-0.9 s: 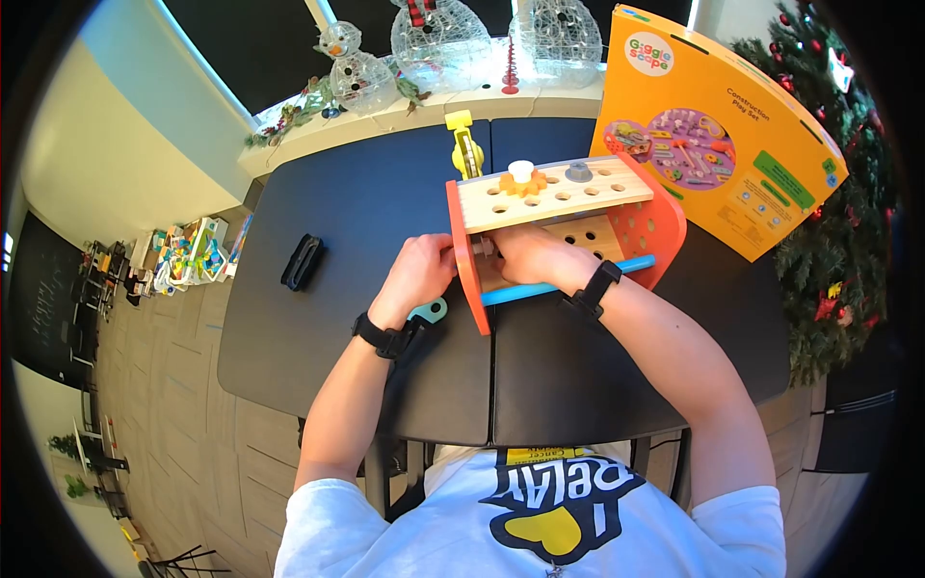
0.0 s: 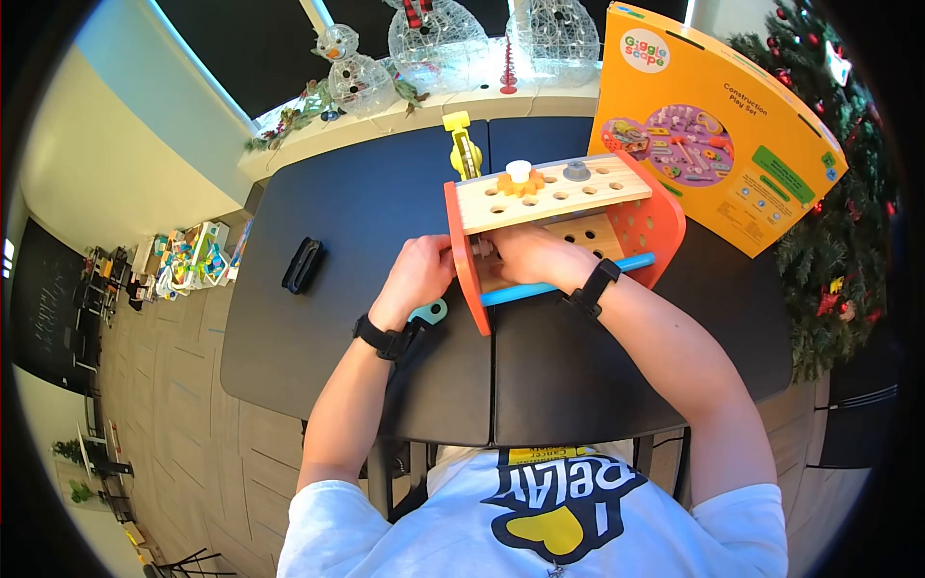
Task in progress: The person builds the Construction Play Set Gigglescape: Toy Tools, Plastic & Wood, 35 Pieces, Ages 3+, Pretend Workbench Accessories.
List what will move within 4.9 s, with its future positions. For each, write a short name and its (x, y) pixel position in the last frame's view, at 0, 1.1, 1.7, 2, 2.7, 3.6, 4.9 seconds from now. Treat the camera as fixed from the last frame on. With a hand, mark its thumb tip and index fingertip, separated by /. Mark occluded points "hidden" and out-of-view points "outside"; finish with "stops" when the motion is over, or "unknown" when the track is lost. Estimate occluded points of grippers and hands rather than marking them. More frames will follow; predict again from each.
right hand: (501, 261)/(484, 241) (501, 257)/(486, 237) (497, 259)/(484, 241) (497, 255)/(484, 233) (496, 255)/(485, 236) (498, 255)/(480, 233) (483, 249)/(477, 232)

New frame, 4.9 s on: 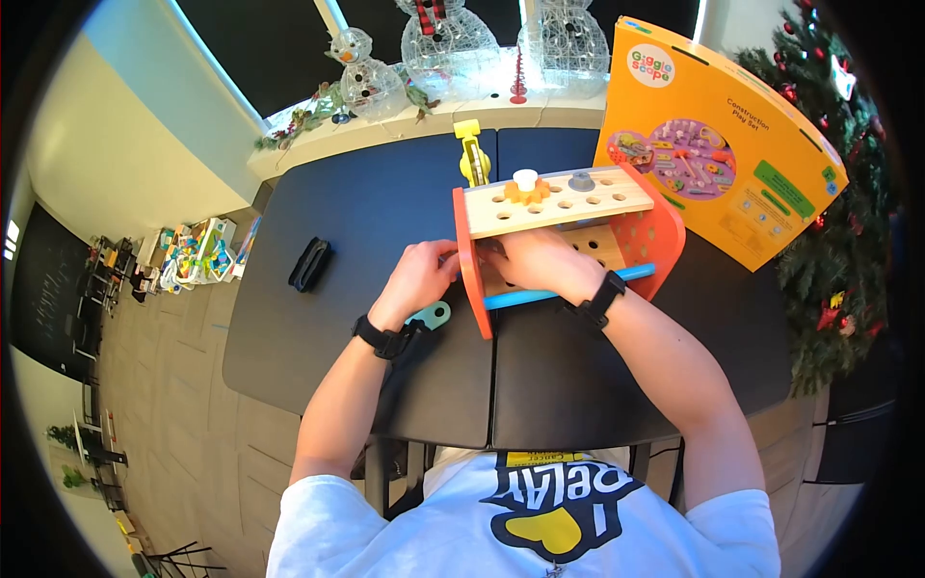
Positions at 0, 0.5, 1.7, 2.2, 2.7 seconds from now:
wooden toy workbench with red sides: (567, 238) (567, 238) (548, 209) (542, 212) (539, 209)
teal strip with holes: (429, 316) (429, 316) (429, 316) (429, 316) (412, 278)
left hand: (460, 254)/(461, 251) (436, 212)/(447, 233) (462, 270)/(442, 190) (449, 302)/(435, 245) (402, 304)/(399, 277)
right hand: (488, 255)/(483, 238) (679, 146)/(672, 145) (661, 188)/(636, 173) (638, 195)/(632, 180) (632, 200)/(641, 169)

